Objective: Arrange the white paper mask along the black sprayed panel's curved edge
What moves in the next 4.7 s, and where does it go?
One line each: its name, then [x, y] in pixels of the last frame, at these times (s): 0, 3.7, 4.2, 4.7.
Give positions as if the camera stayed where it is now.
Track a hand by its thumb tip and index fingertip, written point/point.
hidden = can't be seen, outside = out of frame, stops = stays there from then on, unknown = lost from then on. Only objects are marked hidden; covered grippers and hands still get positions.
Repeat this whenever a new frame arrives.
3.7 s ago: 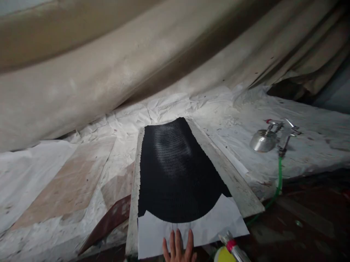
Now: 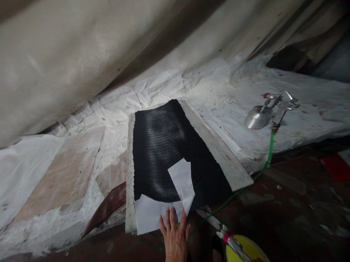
left hand: [190, 224]/[184, 209] [192, 220]/[185, 206] [188, 222]/[183, 207] [183, 223]/[178, 214]

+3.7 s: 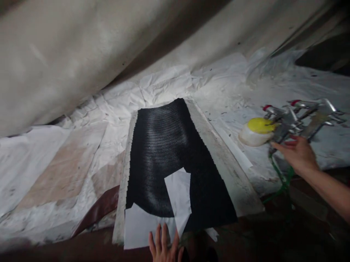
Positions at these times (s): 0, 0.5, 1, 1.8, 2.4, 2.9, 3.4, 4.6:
white paper mask: [161, 221] [155, 225] [153, 228] [149, 228] [150, 228] [150, 229] [171, 227] [176, 230]
left hand: [184, 244]/[177, 228] [178, 248]/[174, 231] [172, 248]/[168, 236] [167, 246]/[166, 233] [170, 246]/[167, 233] [171, 243]/[168, 230] [174, 249]/[171, 231] [170, 253]/[172, 230]
right hand: [272, 140]/[283, 137] [170, 228]/[170, 217] [168, 223]/[166, 216] [170, 208]/[169, 204] [164, 193]/[165, 190] [175, 190]/[178, 194] [216, 218]/[223, 215] [228, 216]/[231, 219]

